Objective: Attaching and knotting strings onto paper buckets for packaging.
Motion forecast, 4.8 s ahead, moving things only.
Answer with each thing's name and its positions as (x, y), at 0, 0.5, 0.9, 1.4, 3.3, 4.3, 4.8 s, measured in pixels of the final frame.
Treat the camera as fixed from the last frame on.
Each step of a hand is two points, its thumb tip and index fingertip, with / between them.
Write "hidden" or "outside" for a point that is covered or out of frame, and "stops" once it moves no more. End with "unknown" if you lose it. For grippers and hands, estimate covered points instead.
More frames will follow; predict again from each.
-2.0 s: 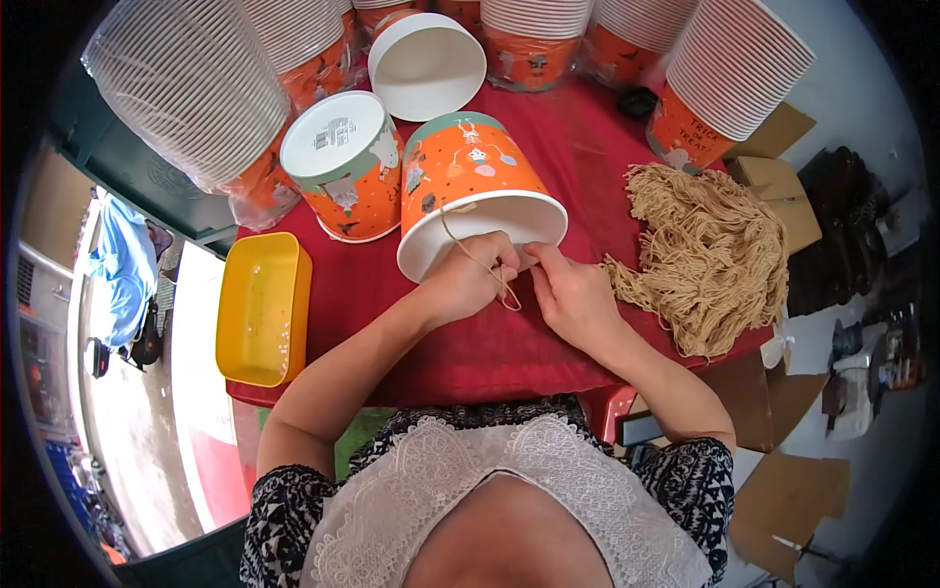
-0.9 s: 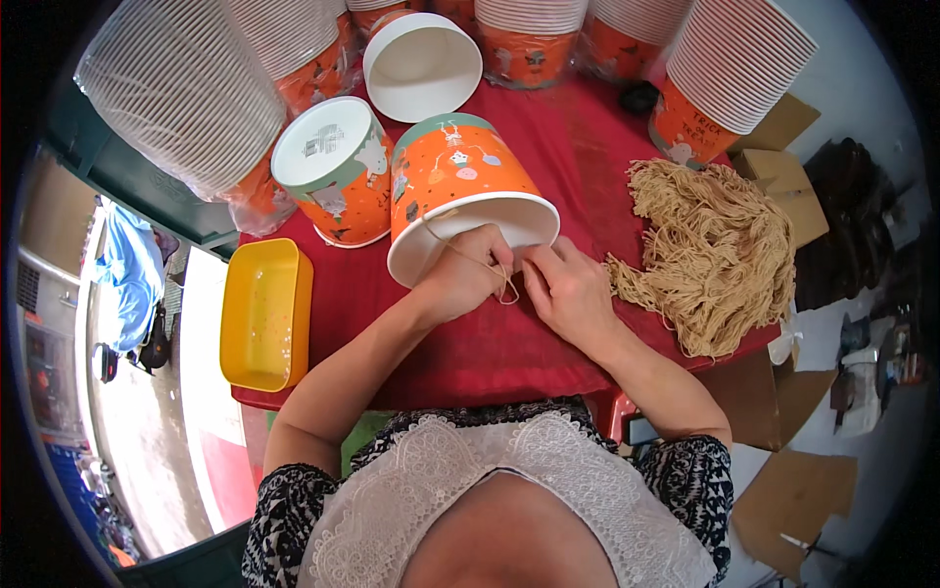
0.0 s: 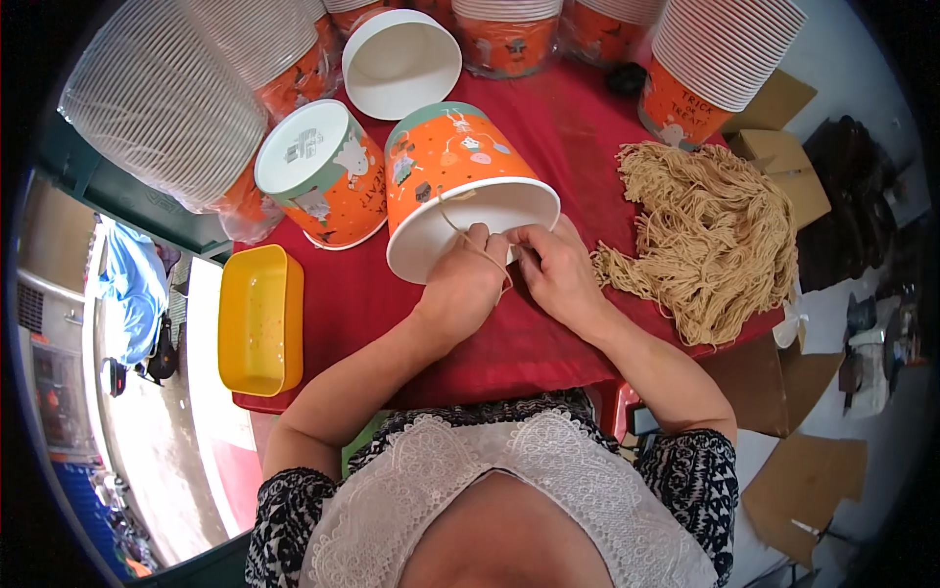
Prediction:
tan twine string: (480, 251) (475, 258) (474, 251) (470, 244) (483, 235) (518, 262) (489, 241)
right hand: (523, 250)/(517, 237) (516, 251)/(508, 234) (512, 256)/(517, 252) (516, 270)/(514, 262) (550, 243)/(552, 241) (545, 272)/(547, 265) (533, 266)/(539, 248)

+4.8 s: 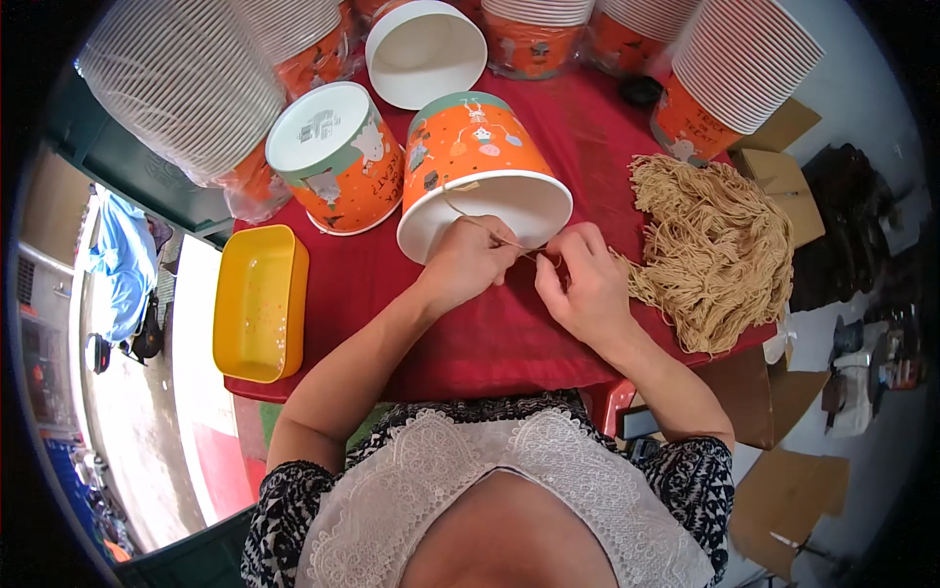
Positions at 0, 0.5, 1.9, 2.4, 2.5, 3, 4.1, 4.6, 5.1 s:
tan twine string: (501, 238) (495, 232) (495, 218) (496, 218) (494, 217) (496, 229) stops
left hand: (513, 251)/(510, 252) (511, 246)/(511, 247) (519, 232)/(520, 233) (521, 230)/(521, 232) (520, 229)/(520, 231) (513, 232)/(520, 231) (509, 239)/(508, 239) stops
right hand: (544, 265)/(552, 248) (534, 255)/(533, 242) (536, 252)/(539, 239) (531, 242)/(536, 230) (529, 240)/(535, 231) (530, 235)/(534, 232) (528, 243)/(530, 233) (528, 247)/(526, 235) (533, 242)/(527, 238)

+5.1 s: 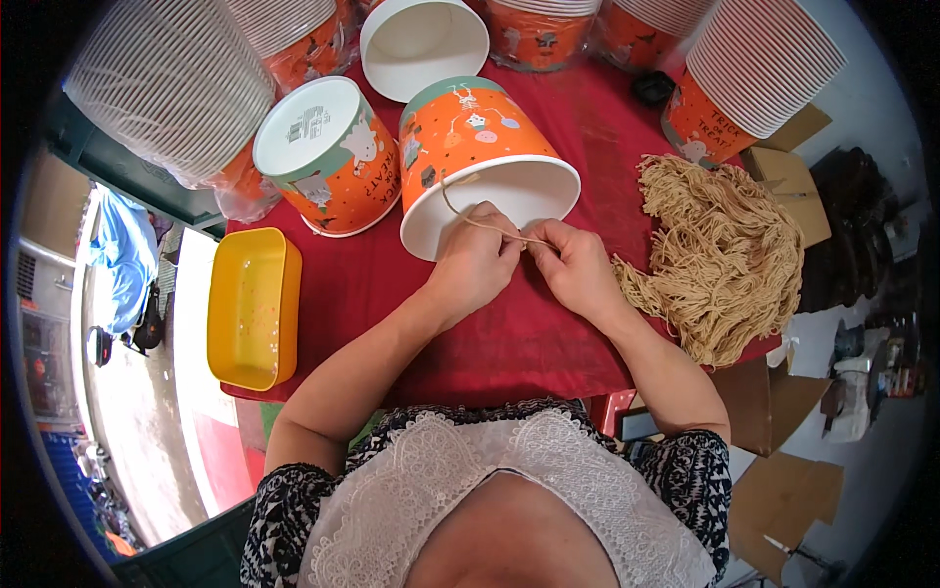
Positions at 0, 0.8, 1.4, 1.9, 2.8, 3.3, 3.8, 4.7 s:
orange paper bucket with green base: (480, 163) (477, 164) (473, 165) (466, 171) (527, 117) (445, 230) (131, 190) (197, 159)
orange paper bucket with green base: (327, 154) (327, 154) (327, 154) (327, 154) (327, 154) (327, 154) (327, 154) (321, 176)
tan twine string: (492, 229) (489, 227) (495, 229) (494, 225) (549, 198) hidden hidden hidden
left hand: (510, 239)/(508, 241) (508, 246)/(507, 246) (504, 247)/(497, 248) (496, 248)/(488, 254) (465, 271)/(437, 301) (378, 267)/(343, 168) (111, 228)/(88, 212) (174, 178)/(145, 159)
right hand: (536, 246)/(530, 241) (539, 250)/(539, 243) (553, 257)/(555, 246) (539, 250)/(536, 248) (584, 197)/(573, 206) (549, 253)/(557, 208) (418, 164)/(391, 124) (405, 132)/(410, 111)

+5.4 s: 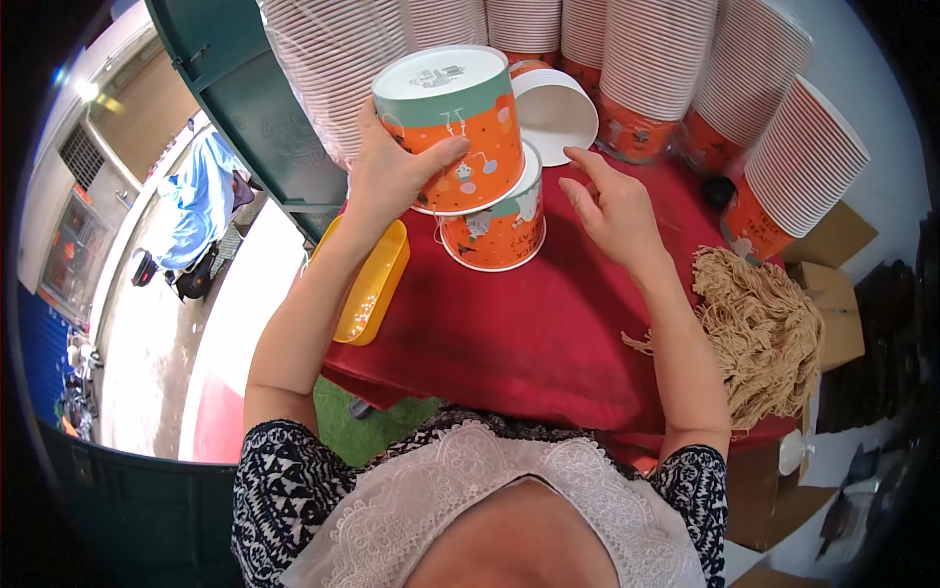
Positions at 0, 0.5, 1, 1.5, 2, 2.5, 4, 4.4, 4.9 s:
orange paper bucket with green base: (452, 129) (480, 144) (484, 173) (487, 190) (485, 194) (491, 191) stops
orange paper bucket with green base: (493, 225) (493, 225) (493, 225) (493, 225) (493, 225) (475, 264) hidden (506, 270) hidden
left hand: (464, 141)/(393, 95) (484, 164)/(424, 98) (481, 207)/(444, 128) (479, 225)/(444, 146) (478, 228)/(440, 156) (488, 224)/(445, 157) (499, 225)/(443, 162) stops
right hand: (564, 187)/(572, 152) (543, 219)/(553, 172) (558, 215)/(565, 171) (557, 220)/(561, 176) (556, 222)/(558, 180) (526, 262)/(561, 184) unknown

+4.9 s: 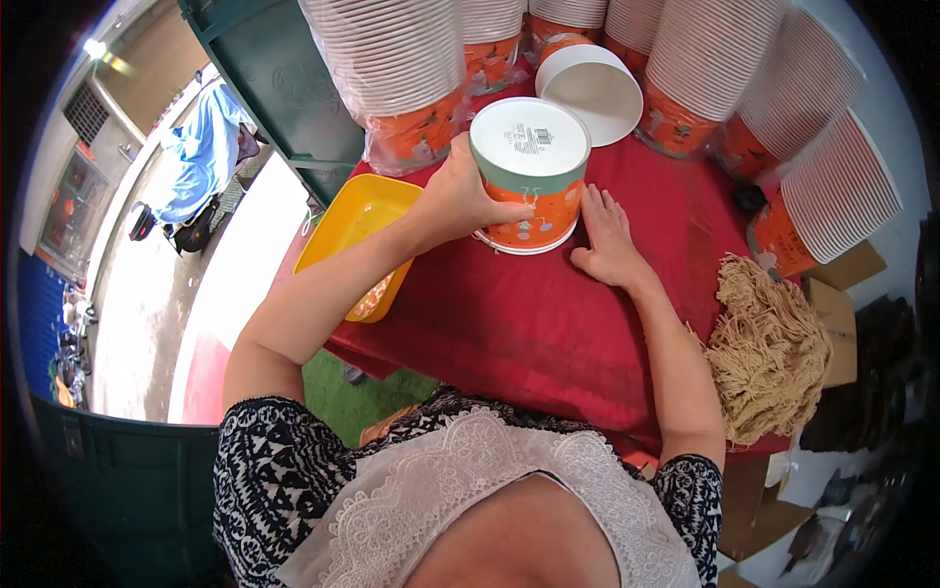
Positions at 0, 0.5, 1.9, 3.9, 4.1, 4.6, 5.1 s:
orange paper bucket with green base: (529, 173) (499, 154) (504, 148) stops
orange paper bucket with green base: (592, 93) (592, 93) (589, 104) (578, 268) stops
tan twine string: hidden hidden hidden hidden hidden (673, 345) (632, 376)
left hand: (527, 211)/(482, 136) (503, 184)/(450, 124) (432, 245)/(434, 225) (541, 317)/(540, 297) (502, 294)/(531, 270) (463, 328)/(493, 315) (600, 389)/(630, 371)
right hand: (575, 250)/(588, 183) (603, 194)/(613, 168) (635, 101)/(625, 83) (692, 326)/(692, 321) (684, 356)/(685, 348) (675, 352)/(681, 351) (640, 383)/(651, 384)

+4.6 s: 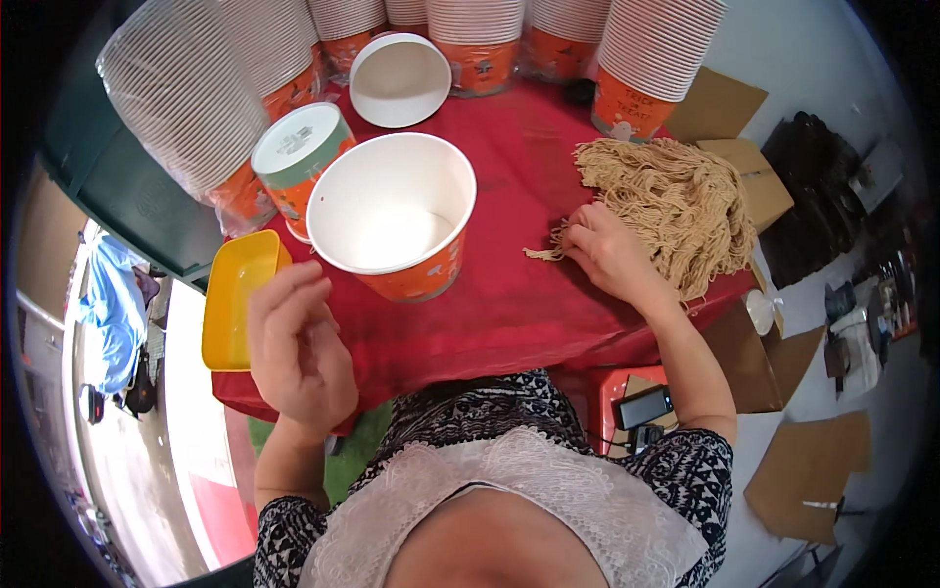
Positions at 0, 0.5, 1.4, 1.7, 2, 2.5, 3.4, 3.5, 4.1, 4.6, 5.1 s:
tan twine string: (562, 247) (526, 291) (565, 307) (551, 315) (516, 337) (493, 195) (546, 265) (547, 266) (533, 281) (545, 236) (546, 237)
small bundle of tan twine: hidden (612, 255) (619, 262) (625, 264) (676, 256) (572, 86) (559, 131) stops
left hand: (314, 314)/(323, 285) (495, 317)/(511, 284) (463, 324)/(464, 327) (426, 334)/(431, 337) (345, 355)/(355, 356) (405, 344)/(406, 348) (484, 351)/(481, 347) (481, 351)/(477, 348) (438, 362)/(434, 362) (416, 274)/(422, 248) (365, 290)/(374, 268)
right hand: (569, 252)/(573, 248) (539, 294)/(549, 287) (670, 305)/(674, 280) (681, 288)/(680, 271) (690, 204)/(681, 188) (593, 30)/(584, 16) (504, 348)/(499, 334) (501, 349)/(499, 337) (480, 359)/(482, 360) (515, 271)/(516, 280) (489, 281)/(499, 291)

